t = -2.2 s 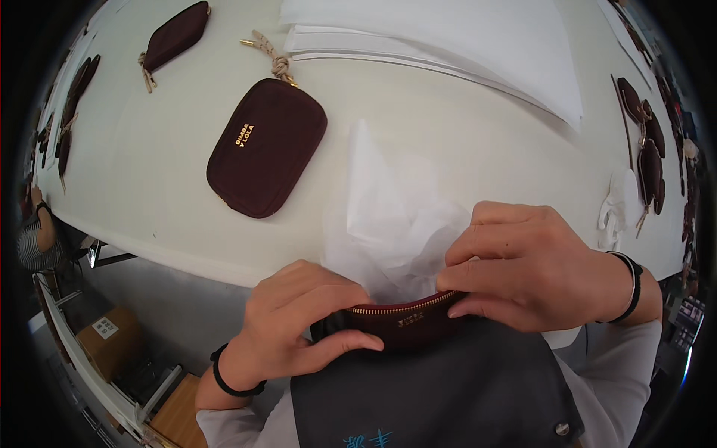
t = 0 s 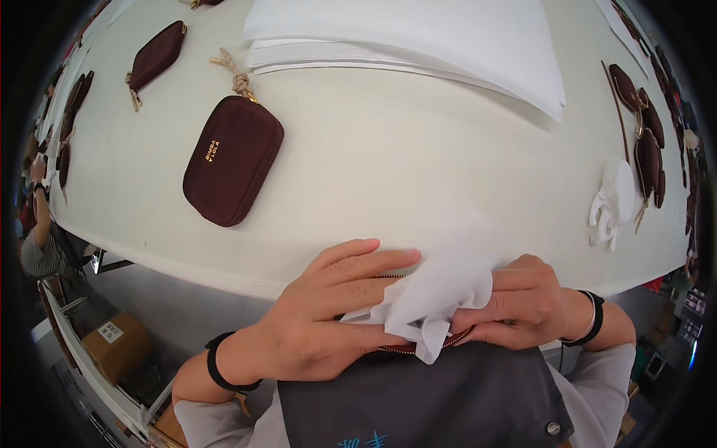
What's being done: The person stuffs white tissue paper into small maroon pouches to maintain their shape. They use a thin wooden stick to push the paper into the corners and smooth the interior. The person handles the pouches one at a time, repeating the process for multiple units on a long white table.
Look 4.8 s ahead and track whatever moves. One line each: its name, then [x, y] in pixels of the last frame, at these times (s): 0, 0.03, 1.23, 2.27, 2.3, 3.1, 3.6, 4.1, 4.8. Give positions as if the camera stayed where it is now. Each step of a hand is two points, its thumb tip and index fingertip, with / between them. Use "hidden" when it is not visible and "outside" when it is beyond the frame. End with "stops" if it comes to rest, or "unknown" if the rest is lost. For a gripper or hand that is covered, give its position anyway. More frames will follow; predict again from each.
maroon zipper pouch: [403, 343] [403, 327] [425, 320] [395, 333] [394, 331] [376, 306] [361, 310] [365, 246] [346, 225]
crumpled white tissue paper: [435, 289] [436, 300] [404, 300] [383, 316] [386, 313] hidden hidden [365, 218] hidden
left hand: [386, 347]/[401, 332] [388, 347]/[402, 334] [382, 361]/[380, 334] [372, 338]/[375, 322] [376, 334]/[378, 318] [348, 299]/[342, 279] [347, 290]/[336, 275] [354, 331]/[335, 183] [332, 222]/[333, 158]
right hand: [461, 335]/[449, 317] [460, 336]/[448, 317] [449, 325]/[423, 286] [434, 372]/[389, 315] [438, 375]/[390, 310] [420, 332]/[380, 289] [392, 334]/[390, 302] [387, 288]/[371, 245] [388, 263]/[343, 198]

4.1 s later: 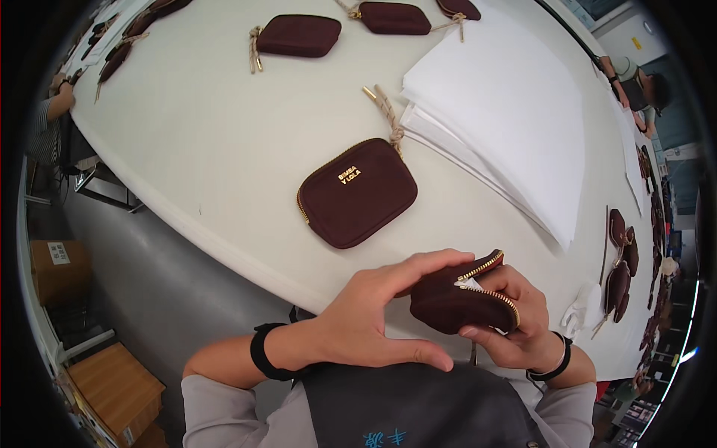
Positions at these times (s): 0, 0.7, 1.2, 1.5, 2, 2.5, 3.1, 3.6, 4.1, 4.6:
maroon zipper pouch: [462, 302] [453, 285] [441, 274] [466, 246] [492, 267] [515, 267] [496, 264] [509, 292] [500, 293] [469, 288]
crumpled white tissue paper: [468, 284] hidden hidden hidden hidden hidden hidden [530, 276] hidden hidden
left hand: [444, 357]/[460, 256] [447, 280]/[453, 236] [451, 239]/[444, 202] [477, 251]/[445, 180] [500, 292]/[494, 194] [517, 300]/[507, 197] [495, 309]/[494, 222] [506, 316]/[540, 250] [506, 307]/[518, 246] [445, 279]/[444, 242]
right hand: [456, 334]/[460, 303] [470, 317]/[464, 268] [460, 279]/[444, 241] [479, 270]/[472, 220] [490, 296]/[466, 260] [525, 309]/[500, 256] [538, 293]/[519, 257] [516, 304]/[511, 272] [521, 281]/[500, 261] [496, 287]/[498, 265]

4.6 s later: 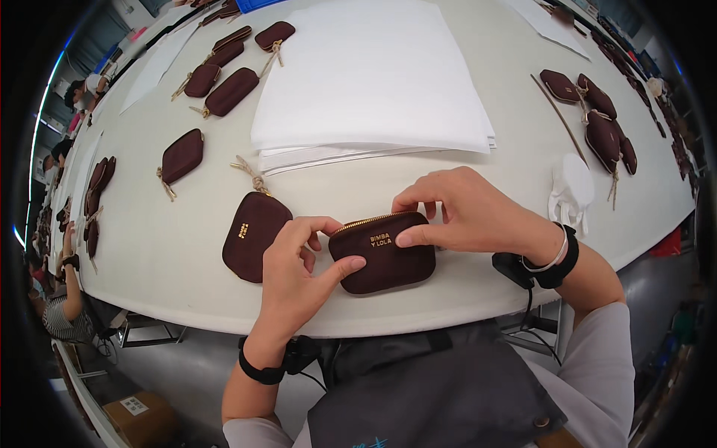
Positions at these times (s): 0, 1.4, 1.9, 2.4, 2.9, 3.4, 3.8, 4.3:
maroon zipper pouch: [383, 254] [400, 262] [398, 208] [399, 233] [342, 247] [301, 268] stops
crumpled white tissue paper: hidden hidden hidden hidden hidden [300, 265] [295, 260] [302, 251]
thin wooden stick: [561, 116] [561, 116] [561, 116] [556, 110] [513, 143] [444, 267] [563, 221] [517, 226]
left hand: [359, 260]/[337, 231] [380, 225]/[363, 222] [408, 223]/[396, 198] [413, 268]/[389, 208] [288, 240]/[350, 223] [251, 245]/[302, 228] stops
right hand: [402, 238]/[403, 217] [428, 240]/[429, 233] [433, 246]/[423, 226] [569, 141]/[570, 130] [574, 179]/[558, 164] [521, 282]/[484, 267] [586, 227]/[566, 228] [523, 214]/[513, 223]

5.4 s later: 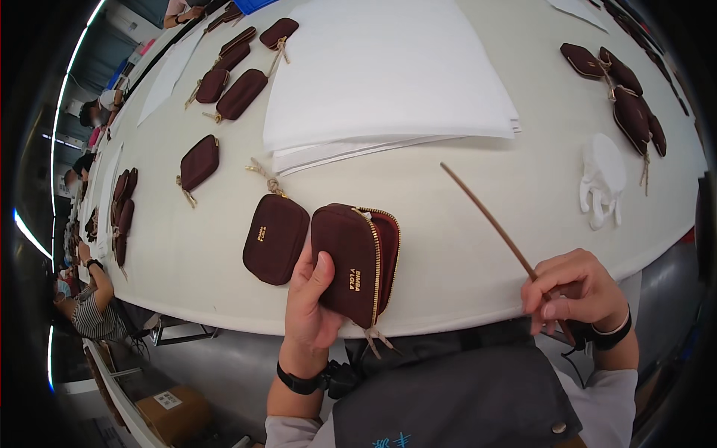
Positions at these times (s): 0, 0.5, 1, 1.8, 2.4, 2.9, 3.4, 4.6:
maroon zipper pouch: [354, 262] [398, 290] [399, 282] [420, 290] [404, 287] [371, 263] [381, 248] [392, 284]
thin wooden stick: [518, 254] [495, 299] [484, 299] [508, 298] [494, 292] [480, 278] [487, 256] [502, 277]
left hand: [314, 253]/[332, 220] [392, 287]/[367, 225] [447, 322]/[446, 260] [451, 316]/[464, 265] [442, 313]/[448, 262] [438, 313]/[423, 273] [385, 281]/[352, 211] [361, 282]/[395, 286]
right hand: [543, 307]/[519, 294] [524, 311]/[505, 292] [538, 306]/[499, 294] [554, 301]/[512, 290] [541, 302]/[505, 288] [511, 293]/[499, 277] [509, 282]/[499, 263] [550, 268]/[521, 270]

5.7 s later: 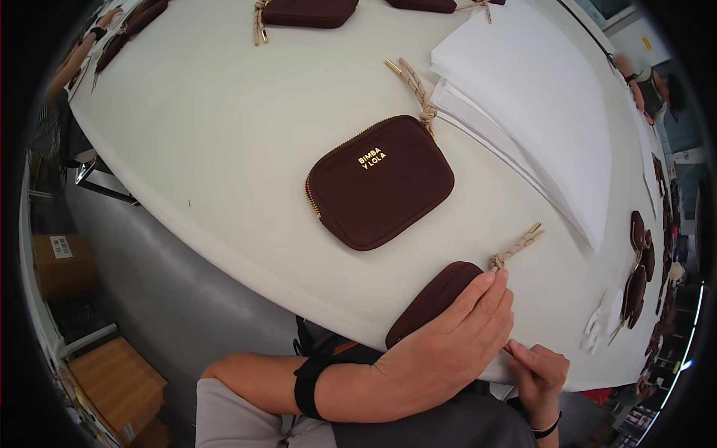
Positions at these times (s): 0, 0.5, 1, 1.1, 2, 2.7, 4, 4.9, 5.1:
maroon zipper pouch: [440, 305] [441, 303] [438, 298] [438, 296] [458, 312] [469, 320] [523, 338] [533, 352] [519, 383]
crumpled white tissue paper: hidden hidden hidden hidden hidden hidden hidden [530, 355] [519, 388]
thin wooden stick: [507, 349] [524, 351] [525, 344] [524, 341] [606, 289] [616, 287] stops
left hand: [486, 352]/[503, 309] [486, 352]/[499, 314] [487, 349]/[501, 312] [486, 350]/[504, 312] [468, 337]/[452, 267] [430, 285]/[424, 281] [479, 345]/[492, 336] [534, 318]/[508, 324] [537, 337]/[510, 356]
right hand: [512, 361]/[512, 342] [527, 363]/[526, 346] [524, 354]/[523, 334] [520, 352]/[520, 331] [598, 332]/[613, 302] unknown

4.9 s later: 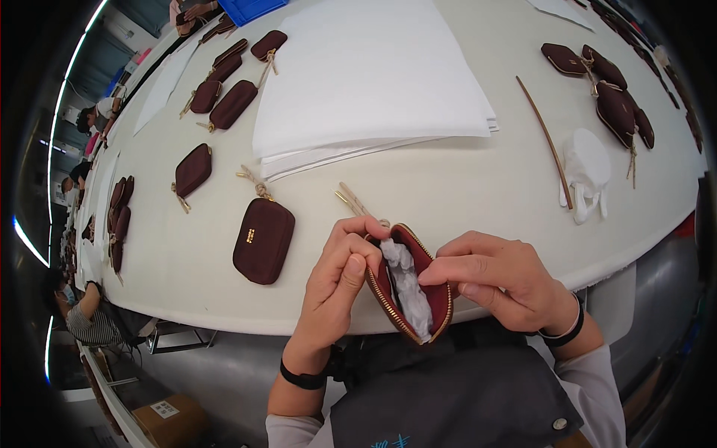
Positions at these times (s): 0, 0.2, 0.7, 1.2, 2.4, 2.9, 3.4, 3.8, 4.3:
maroon zipper pouch: [410, 282] [412, 316] [416, 280] [404, 274] [364, 232] [355, 244] [356, 246] [363, 249] [366, 255]
crumpled white tissue paper: [409, 287] [416, 322] [412, 288] hidden hidden hidden hidden hidden hidden
thin wooden stick: [549, 140] [549, 140] [549, 140] [549, 140] [549, 140] [539, 127] [455, 251] [437, 276] [437, 284]
left hand: [368, 259]/[382, 272] [375, 272]/[395, 296] [402, 339]/[393, 286] [370, 255]/[370, 244] [343, 258]/[340, 213] [345, 277]/[336, 238] [387, 319]/[381, 231] [386, 317]/[394, 241] [396, 328]/[399, 247]
right hand: [456, 287]/[425, 267] [444, 292]/[423, 273] [452, 283]/[444, 268] [428, 252]/[421, 236] [484, 190]/[463, 136] [561, 145]/[544, 116] [505, 253]/[490, 240] [472, 272]/[460, 264] [483, 276]/[457, 268]

